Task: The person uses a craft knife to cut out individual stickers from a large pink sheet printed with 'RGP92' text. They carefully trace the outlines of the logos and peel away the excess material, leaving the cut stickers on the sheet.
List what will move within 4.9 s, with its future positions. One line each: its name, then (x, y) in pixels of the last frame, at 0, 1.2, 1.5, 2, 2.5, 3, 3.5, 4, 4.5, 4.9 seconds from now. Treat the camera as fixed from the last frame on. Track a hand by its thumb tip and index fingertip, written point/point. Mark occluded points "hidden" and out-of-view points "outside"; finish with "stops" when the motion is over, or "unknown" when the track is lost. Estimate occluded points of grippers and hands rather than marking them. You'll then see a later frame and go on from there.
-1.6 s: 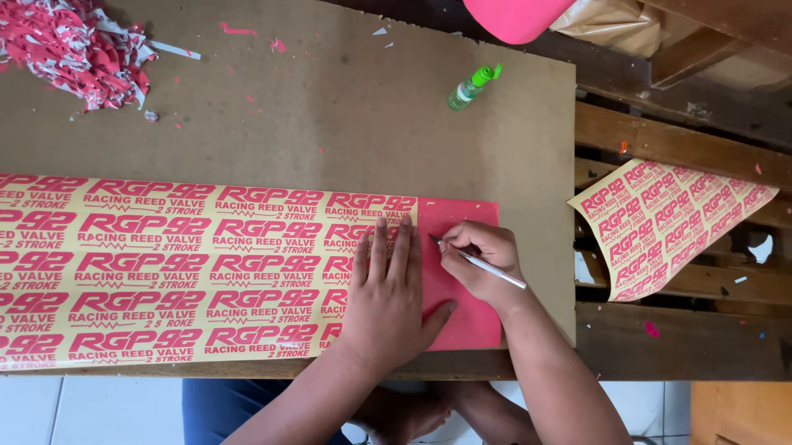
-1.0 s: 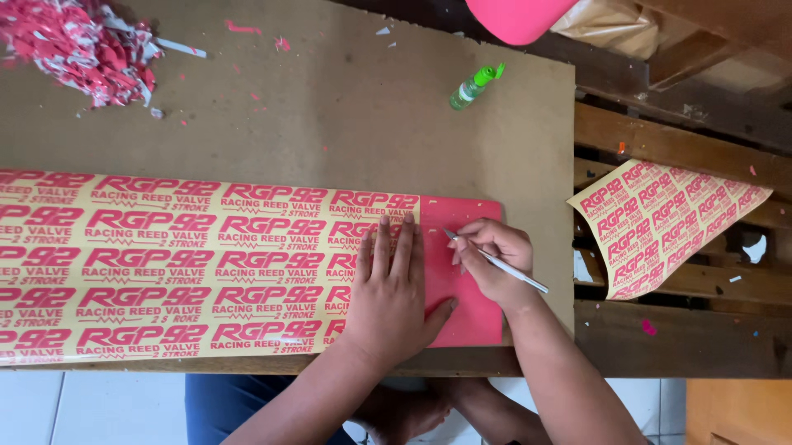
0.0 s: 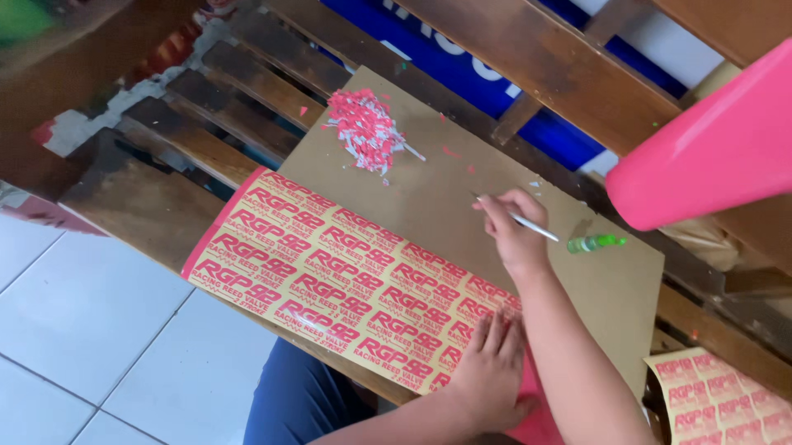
silver craft knife: (516, 218) (665, 379) (612, 383) (574, 379) (573, 378) (616, 386) (456, 171) (462, 146) (643, 364) (623, 387)
left hand: (537, 401)/(523, 324) (537, 323)/(523, 300) (539, 328)/(523, 302) (530, 321)/(517, 307) (525, 325)/(519, 300) (527, 325)/(521, 302) (526, 305)/(527, 285) (517, 309)/(518, 299) (520, 315)/(517, 297) (531, 316)/(519, 302)
right hand: (482, 199)/(493, 213) (649, 344)/(642, 344) (581, 349)/(583, 356) (540, 351)/(544, 356) (540, 350)/(545, 359) (580, 353)/(579, 355) (432, 175)/(432, 169) (435, 149)/(437, 142) (616, 338)/(602, 331) (591, 358)/(590, 357)

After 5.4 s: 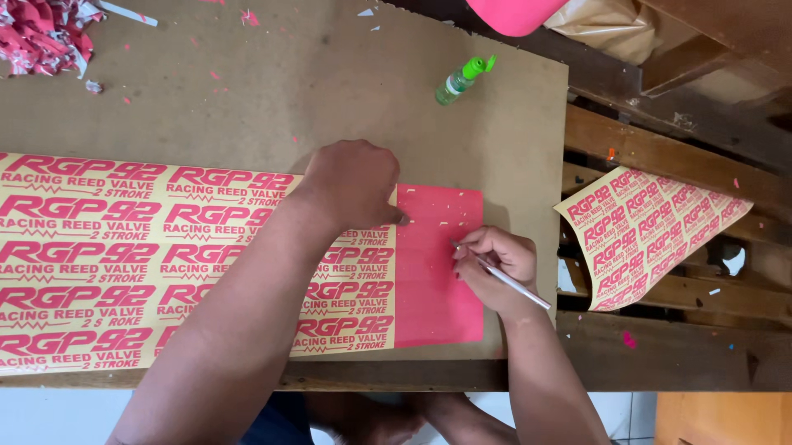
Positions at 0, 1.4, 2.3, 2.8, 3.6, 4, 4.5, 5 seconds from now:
silver craft knife: (502, 276) (521, 263) outside (504, 264) (502, 274) stops
left hand: (397, 215)/(381, 197) (404, 217)/(384, 191) (408, 228)/(399, 193) (402, 218)/(383, 188) (398, 218)/(383, 204) (400, 214)/(384, 201) stops
right hand: (461, 252)/(466, 257) (475, 235)/(482, 243) (219, 2)/outside (465, 240)/(466, 241) (464, 254)/(474, 265) stops

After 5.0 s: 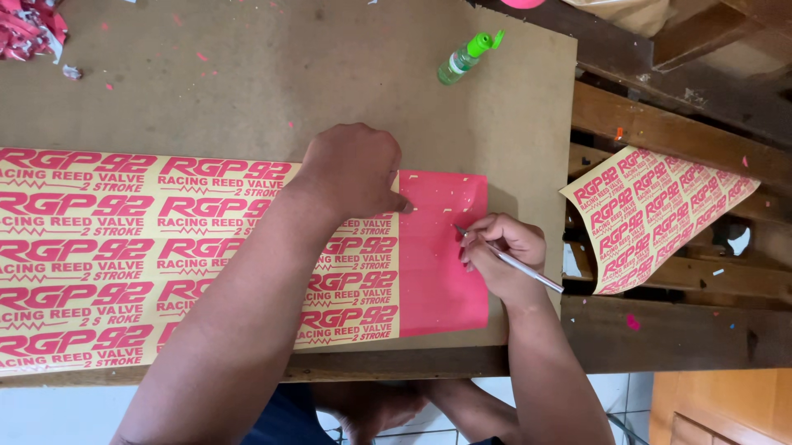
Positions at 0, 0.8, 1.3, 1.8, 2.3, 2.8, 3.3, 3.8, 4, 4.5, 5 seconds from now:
silver craft knife: (511, 261) (509, 259) (436, 146) outside (545, 201) (526, 263) (521, 264) (525, 261) (523, 262) stops
left hand: (402, 199)/(383, 184) (402, 202)/(384, 183) (393, 205)/(386, 167) (410, 217)/(409, 162) (413, 218)/(396, 183) (406, 207)/(387, 188) stops
right hand: (469, 240)/(477, 251) (468, 239)/(475, 251) (372, 127)/(393, 138) outside (501, 182)/(499, 179) (482, 243)/(489, 240) (480, 246)/(489, 252) stops

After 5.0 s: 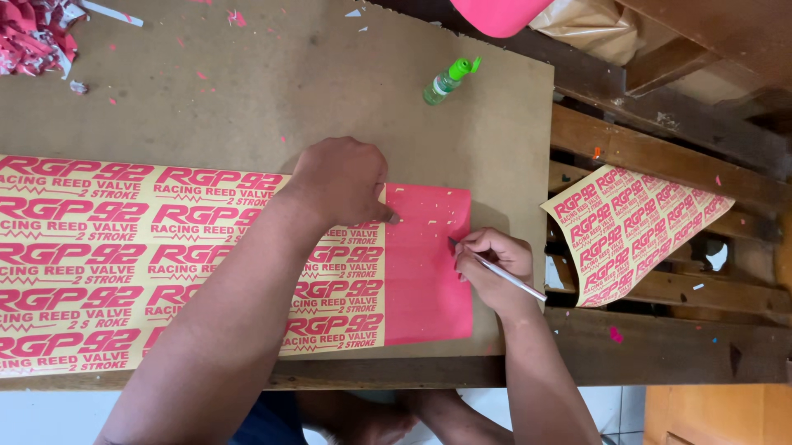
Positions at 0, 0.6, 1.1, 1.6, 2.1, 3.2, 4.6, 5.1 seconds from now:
silver craft knife: (497, 269) (499, 271) (501, 272) (500, 272) (501, 272) (537, 188) (537, 261) (516, 280)
left hand: (387, 216)/(372, 199) (388, 216)/(373, 199) (387, 214)/(371, 200) (388, 213)/(371, 197) (388, 214)/(373, 198) (392, 213)/(373, 183) (395, 215)/(375, 188) (395, 218)/(373, 205)
right hand: (460, 255)/(467, 260) (462, 256)/(469, 260) (463, 256)/(471, 261) (460, 255)/(468, 262) (461, 256)/(469, 262) (513, 182)/(505, 172) (501, 237)/(493, 232) (476, 260)/(482, 260)

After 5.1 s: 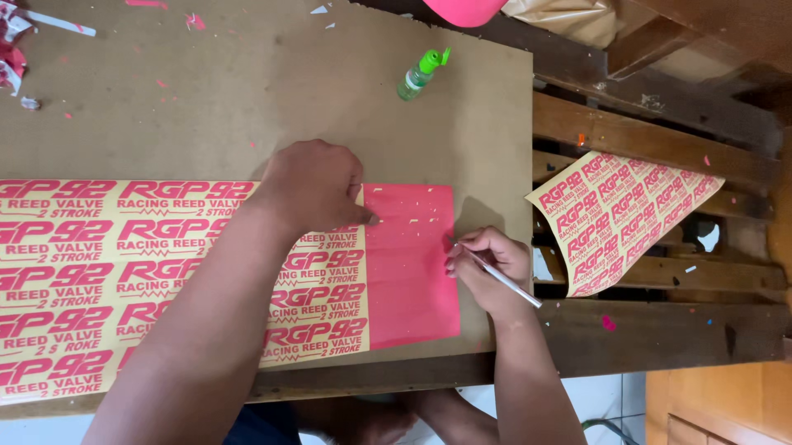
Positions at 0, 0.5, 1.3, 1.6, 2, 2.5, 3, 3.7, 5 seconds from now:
silver craft knife: (499, 274) (481, 280) (484, 275) (493, 276) (488, 240) outside (301, 50) (483, 278) (499, 272)
left hand: (371, 219)/(348, 207) (367, 218)/(347, 205) (367, 214)/(349, 203) (369, 217)/(349, 204) (362, 209)/(339, 180) (382, 227)/(380, 179) (368, 223)/(364, 188) (366, 219)/(345, 198) (365, 219)/(347, 201)
right hand: (458, 256)/(463, 256) (443, 259)/(449, 264) (445, 257)/(454, 265) (450, 254)/(459, 263) (435, 215)/(437, 216) (26, 10)/(37, 10) (233, 41)/(239, 35) (445, 258)/(452, 265) (459, 248)/(467, 266)

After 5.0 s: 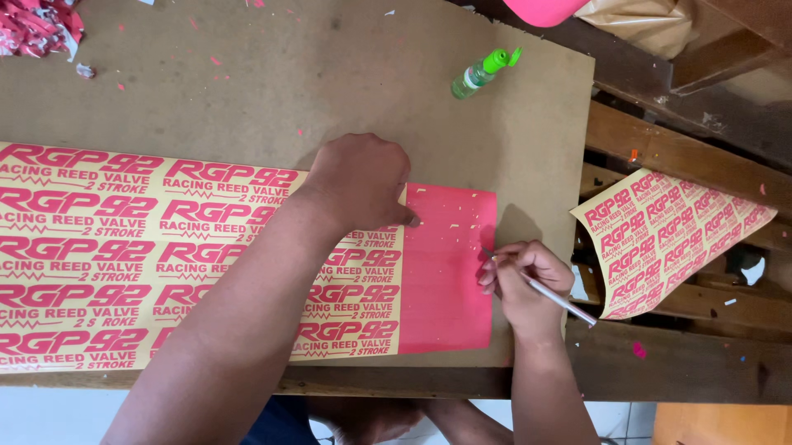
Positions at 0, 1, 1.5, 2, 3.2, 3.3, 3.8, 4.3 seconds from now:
silver craft knife: (542, 288) outside outside (577, 253) (548, 250) (562, 248) (569, 262) (520, 287)
left hand: (408, 218)/(391, 197) (409, 212)/(402, 192) (417, 219)/(415, 189) (417, 216)/(397, 183) (416, 219)/(398, 201) stops
right hand: (501, 257)/(508, 277) outside outside (543, 226)/(539, 231) (509, 221)/(506, 248) (526, 218)/(519, 242) (528, 236)/(520, 257) (475, 269)/(469, 276)

